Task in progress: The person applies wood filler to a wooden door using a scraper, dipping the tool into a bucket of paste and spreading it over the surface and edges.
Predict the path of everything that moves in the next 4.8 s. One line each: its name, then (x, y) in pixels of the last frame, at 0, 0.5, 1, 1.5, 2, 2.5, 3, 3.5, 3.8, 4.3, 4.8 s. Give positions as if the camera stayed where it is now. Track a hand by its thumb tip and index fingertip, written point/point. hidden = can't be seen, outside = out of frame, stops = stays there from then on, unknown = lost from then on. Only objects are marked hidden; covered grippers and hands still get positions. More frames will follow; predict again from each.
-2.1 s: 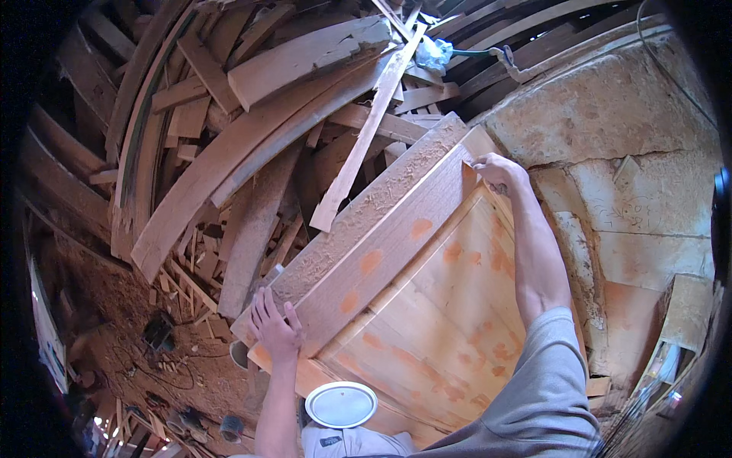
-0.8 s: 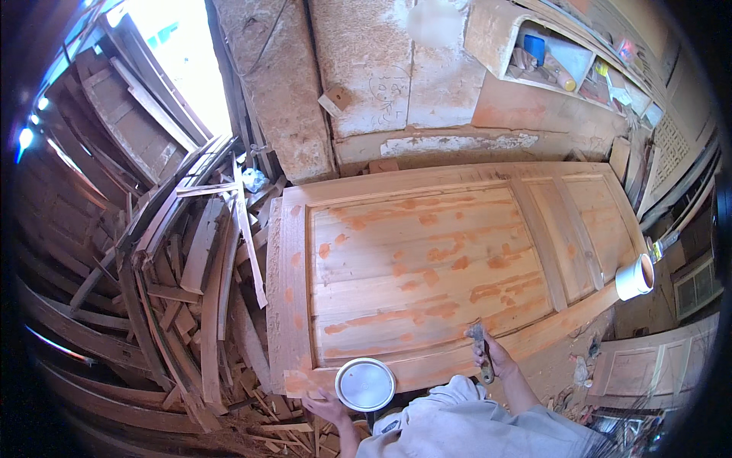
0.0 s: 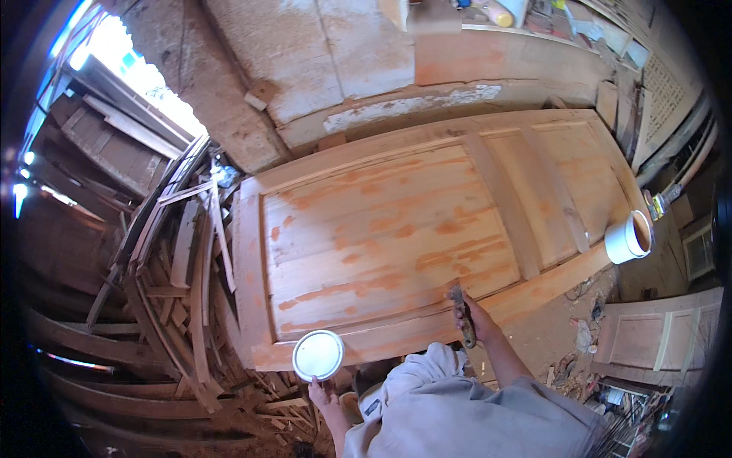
metal putty scraper: (461, 310) (494, 312) (497, 320) (516, 357) (516, 335) (512, 315) (467, 329) (455, 323) (456, 326) (466, 324) (471, 325)
small tub with white lid: (318, 356) (365, 365) (354, 411) (449, 452) (452, 447) (418, 412) (366, 398) (353, 400) stops
left hand: (309, 377)/(311, 374) (354, 390)/(356, 388) (355, 422)/(353, 418) (448, 455)/(439, 455) (451, 452)/(441, 454) (414, 429)/(407, 427) (355, 411)/(352, 409) (349, 412)/(343, 409) (353, 410)/(348, 407) (356, 408)/(352, 406) (359, 409)/(354, 407)
right hand: (466, 292)/(449, 298) (497, 290)/(482, 297) (502, 299)/(484, 304) (516, 342)/(503, 352) (510, 324)/(499, 328) (506, 314)/(504, 299) (465, 337)/(469, 319) (452, 330)/(457, 315) (455, 332)/(458, 317) (464, 329)/(467, 314) (469, 330)/(472, 315)

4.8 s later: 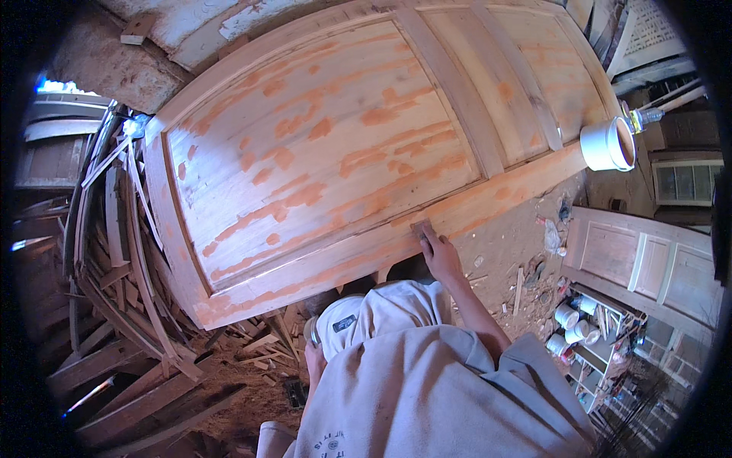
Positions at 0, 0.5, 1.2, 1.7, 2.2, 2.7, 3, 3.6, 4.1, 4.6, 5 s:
metal putty scraper: (424, 235) (430, 233) (435, 217) (398, 239) (423, 217) (461, 222) (418, 235) (416, 236) (421, 233) (429, 226) (431, 233)
left hand: (320, 342)/(315, 340) (320, 344)/(316, 341) (323, 342)/(319, 340) (337, 345)/(333, 344) (361, 353)/(356, 353) (356, 343)/(352, 342) (343, 343)/(340, 342) unknown
right hand: (423, 241)/(425, 221) (429, 239)/(432, 218) (434, 225)/(438, 207) (403, 245)/(397, 230) (426, 224)/(420, 213) (455, 225)/(451, 204) (417, 242)/(420, 221) (415, 242)/(416, 220) (421, 241)/(421, 222) (426, 233)/(427, 213) (430, 241)/(427, 222)

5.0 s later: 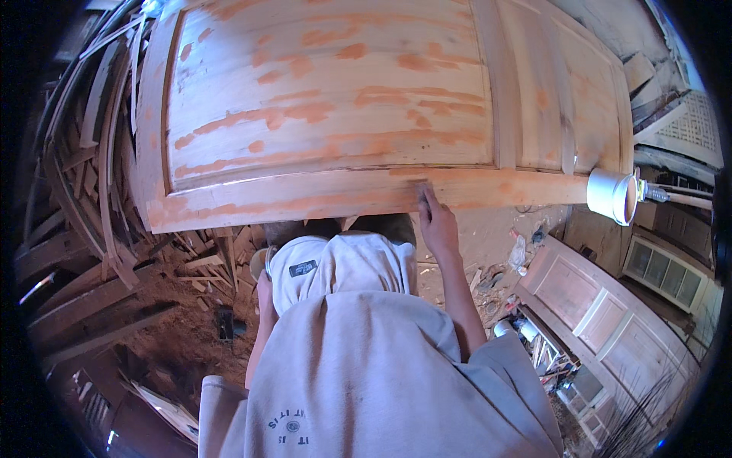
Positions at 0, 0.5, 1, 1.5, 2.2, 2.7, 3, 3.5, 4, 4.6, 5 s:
metal putty scraper: (424, 198) (412, 183) (495, 186) (469, 162) (462, 170) (462, 176) (451, 186) (425, 192) (421, 188) (473, 193) (470, 154)
small tub with white lid: hidden hidden hidden (344, 309) (375, 301) (373, 294) (342, 291) (278, 279) (280, 286) (313, 289) (370, 307)
right hand: (420, 205)/(424, 185) (417, 193)/(412, 175) (481, 187)/(481, 172) (475, 168)/(466, 156) (463, 178)/(455, 167) (465, 188)/(458, 165) (451, 196)/(455, 171) (423, 201)/(433, 177) (419, 198)/(430, 176) (470, 201)/(473, 183) (472, 154)/(469, 147)

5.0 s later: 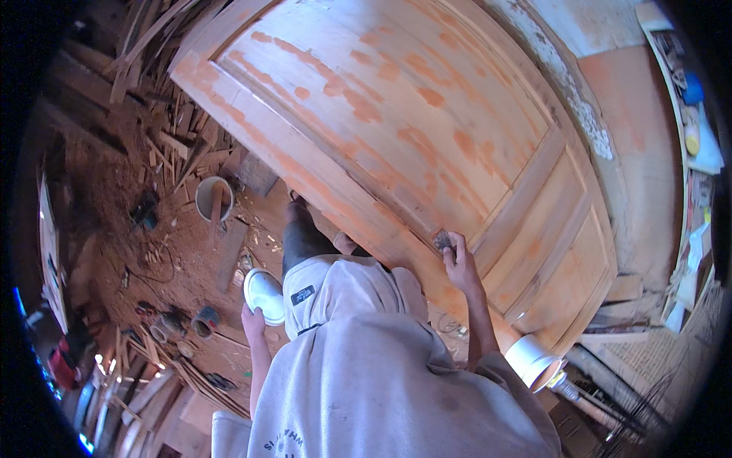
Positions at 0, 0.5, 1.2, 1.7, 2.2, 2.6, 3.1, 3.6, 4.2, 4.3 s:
metal putty scraper: (446, 244) (430, 246) (435, 248) (435, 247) (432, 245) (429, 243) (427, 240) (423, 238) stops
small tub with white lid: (264, 297) (279, 311) (277, 296) stops
left hand: (257, 309)/(254, 299) (273, 326)/(269, 317) (272, 312)/(269, 304) stops
right hand: (448, 245)/(449, 238) (431, 248)/(434, 257) (427, 248)/(430, 249) (428, 246)/(432, 245) (424, 247)/(427, 241) (421, 245)/(423, 239) (419, 242)/(421, 238) (416, 237)/(420, 238) (412, 234)/(411, 231) (411, 234)/(411, 232)

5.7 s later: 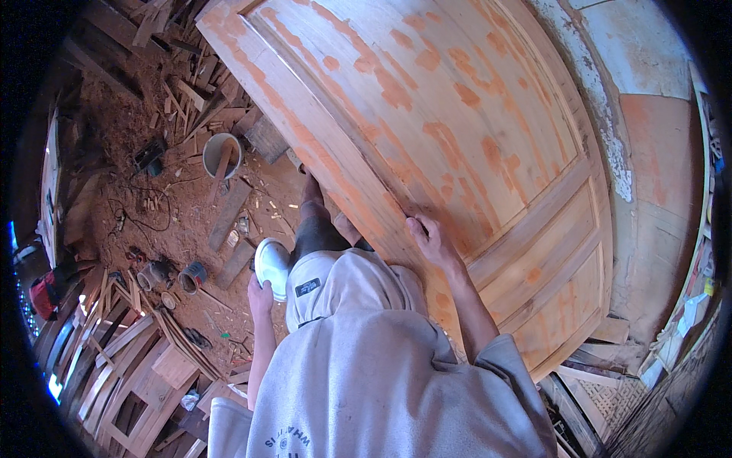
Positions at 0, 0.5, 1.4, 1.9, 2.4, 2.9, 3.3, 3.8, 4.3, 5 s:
metal putty scraper: (417, 223) (412, 215) (419, 203) (434, 224) (451, 214) (457, 225) (446, 193) (440, 199) (467, 200) (443, 192)
right hand: (409, 222)/(409, 220) (405, 215)/(405, 210) (416, 211)/(414, 218) (433, 230)/(438, 216) (446, 215)/(448, 203) (455, 223)/(457, 211) (434, 194)/(438, 189) (426, 202)/(434, 199) (455, 201)/(464, 200) (426, 193)/(433, 189)

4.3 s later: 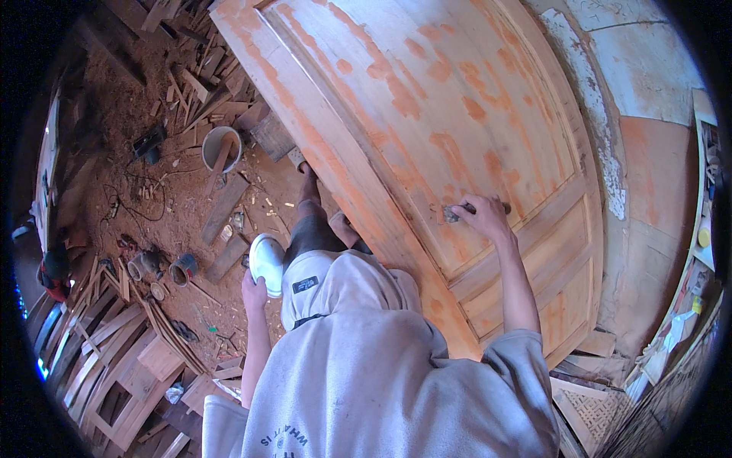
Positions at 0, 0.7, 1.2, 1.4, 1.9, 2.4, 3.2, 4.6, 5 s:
metal putty scraper: (467, 211) (444, 201) (437, 206) (437, 206) (487, 226) (482, 238) stops
right hand: (455, 211)/(463, 210) (428, 201)/(435, 198) (421, 210)/(432, 207) (423, 213)/(434, 209) (477, 220)/(486, 225) (420, 222)/(413, 207) (443, 220)/(445, 210) (445, 215)/(447, 206) (482, 226)/(485, 218)

